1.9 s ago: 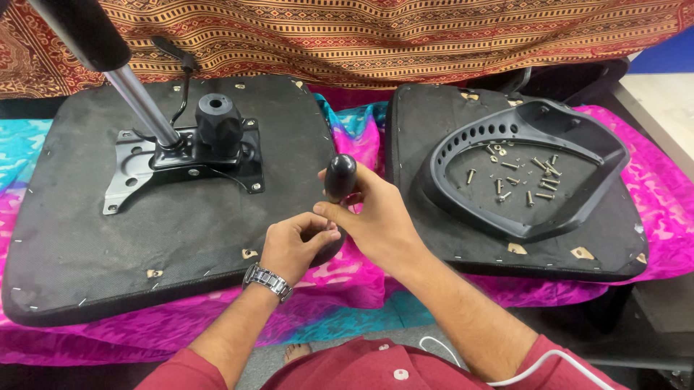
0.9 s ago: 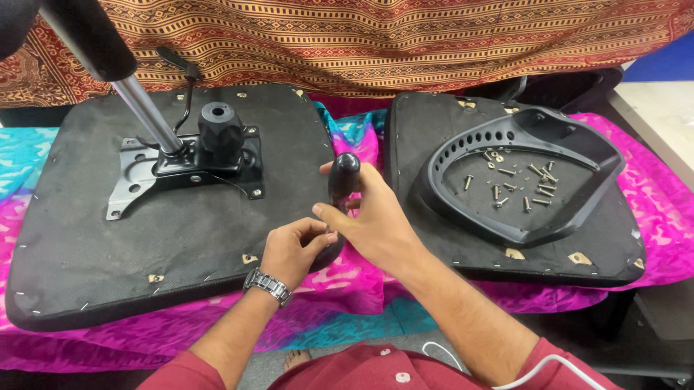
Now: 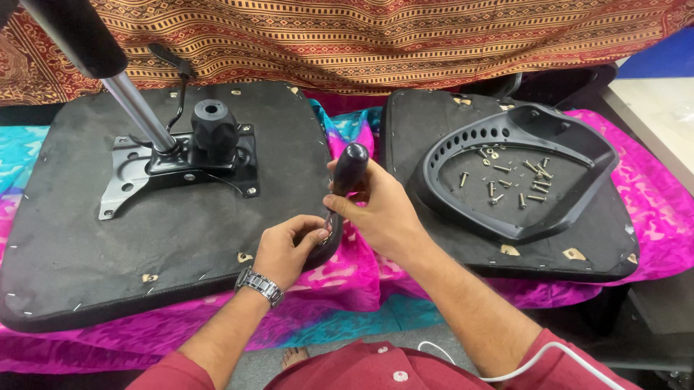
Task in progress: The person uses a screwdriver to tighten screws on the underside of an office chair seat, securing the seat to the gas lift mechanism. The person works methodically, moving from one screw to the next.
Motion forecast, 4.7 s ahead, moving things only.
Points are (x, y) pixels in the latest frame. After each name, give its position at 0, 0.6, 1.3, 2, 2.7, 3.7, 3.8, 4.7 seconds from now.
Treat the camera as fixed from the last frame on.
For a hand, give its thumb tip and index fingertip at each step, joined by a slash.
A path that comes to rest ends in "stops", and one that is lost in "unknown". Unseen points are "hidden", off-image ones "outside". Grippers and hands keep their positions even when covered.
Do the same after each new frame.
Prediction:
black-handled screwdriver: (345, 180) (338, 178) (333, 175) (332, 175) (327, 178) (336, 178) (335, 181) (345, 176)

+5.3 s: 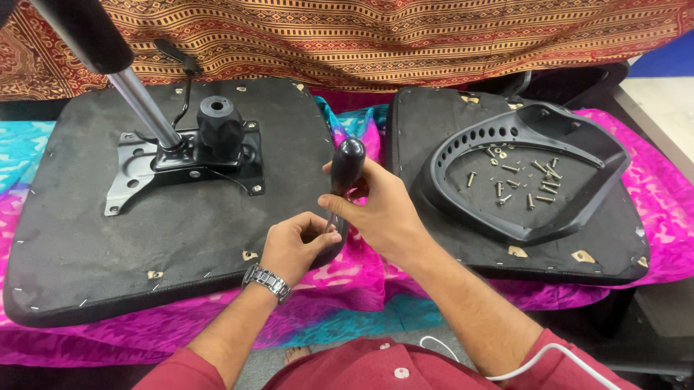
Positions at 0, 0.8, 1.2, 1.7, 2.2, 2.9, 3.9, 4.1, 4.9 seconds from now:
black-handled screwdriver: (344, 177) (341, 174) (337, 173) (350, 177) (348, 180) (356, 166) (345, 172) (351, 173) (350, 170)
right hand: (324, 204)/(329, 169) (327, 203)/(334, 175) (326, 201)/(328, 166) (333, 202)/(330, 165) (334, 205)/(331, 162) (339, 184)/(342, 155) (326, 196)/(341, 166) (336, 198)/(337, 157) (331, 198)/(338, 159)

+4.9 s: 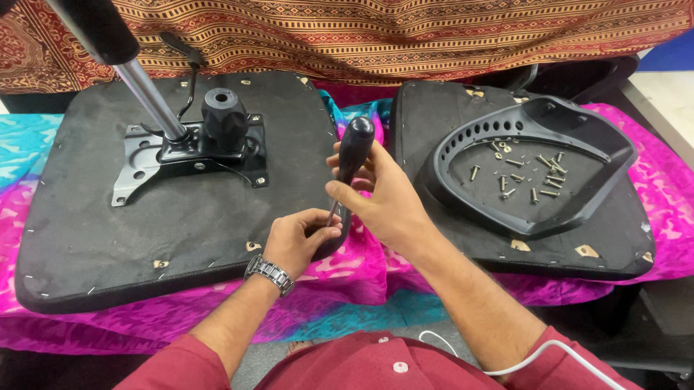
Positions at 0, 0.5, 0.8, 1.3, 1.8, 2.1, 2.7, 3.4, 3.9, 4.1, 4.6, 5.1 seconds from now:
black-handled screwdriver: (351, 160) (348, 170) (349, 165) (333, 176) (344, 165) (338, 171) (360, 162) (352, 159) (354, 162) (352, 166) (350, 164) (363, 163)
right hand: (332, 189)/(340, 149) (327, 198)/(334, 165) (330, 196)/(337, 154) (317, 205)/(321, 174) (329, 195)/(332, 156) (322, 198)/(328, 168) (338, 185)/(345, 153) (337, 187)/(340, 149) (341, 189)/(342, 151) (331, 194)/(338, 164) (335, 192)/(339, 158) (344, 190)/(345, 151)

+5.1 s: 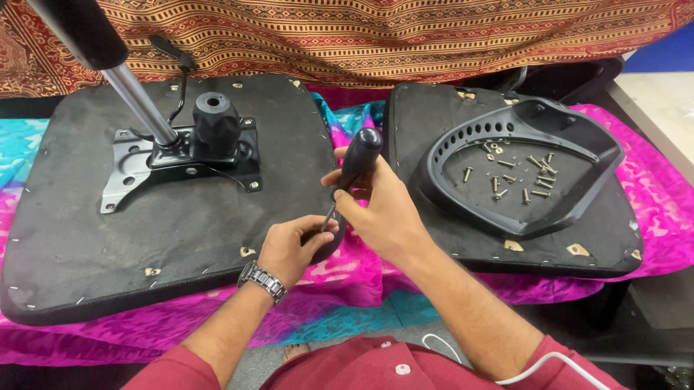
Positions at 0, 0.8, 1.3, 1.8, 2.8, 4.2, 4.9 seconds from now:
black-handled screwdriver: (355, 167) (357, 171) (356, 169) (343, 174) (390, 162) (491, 192) (342, 242)
small silver screw: (322, 231) (324, 231) (327, 230) (324, 230) (330, 219) hidden hidden
left hand: (331, 236)/(332, 223) (328, 235)/(332, 220) (333, 234)/(333, 221) (336, 234)/(332, 222) (331, 223)/(328, 214) (383, 205)/(390, 206) (244, 271)/(252, 265)
right hand: (336, 194)/(337, 155) (339, 200)/(340, 156) (331, 196)/(340, 163) (327, 203)/(334, 179) (358, 180)/(355, 171) (472, 185)/(471, 181) (322, 243)/(319, 247)

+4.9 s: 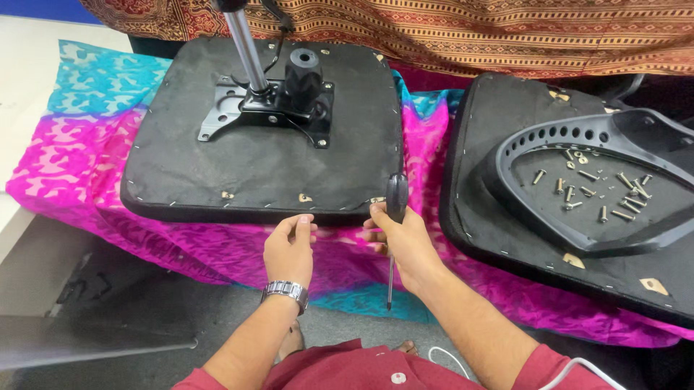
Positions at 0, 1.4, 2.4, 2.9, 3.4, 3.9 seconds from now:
black-handled screwdriver: (396, 214) (407, 131) (359, 102) (345, 93) (333, 91) (330, 97)
small silver screw: (322, 142) (322, 142) (339, 142) (335, 143) (331, 144) (328, 145)
left hand: (305, 218)/(312, 216) (331, 163)/(330, 149) (336, 158)/(328, 149) (330, 159)/(323, 154) (326, 158)/(317, 150) (327, 159)/(314, 154)
right hand: (377, 210)/(374, 214) (388, 135)/(397, 122) (346, 118)/(352, 99) (336, 108)/(344, 86) (329, 113)/(331, 85) (319, 118)/(329, 100)

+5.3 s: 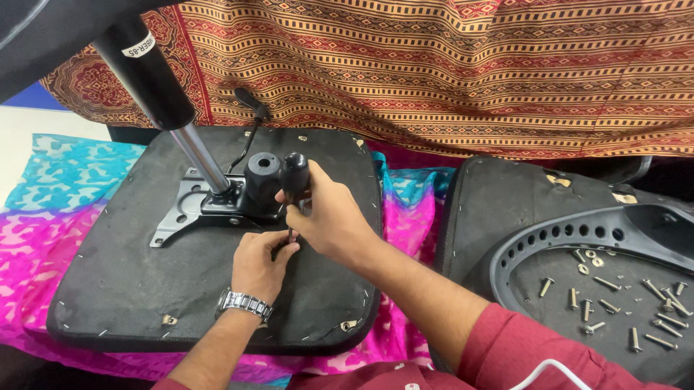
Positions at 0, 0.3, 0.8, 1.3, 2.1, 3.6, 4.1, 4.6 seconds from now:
black-handled screwdriver: (294, 184) (291, 186) (299, 182) (293, 184) (295, 185) (302, 182) (300, 185) (307, 180)

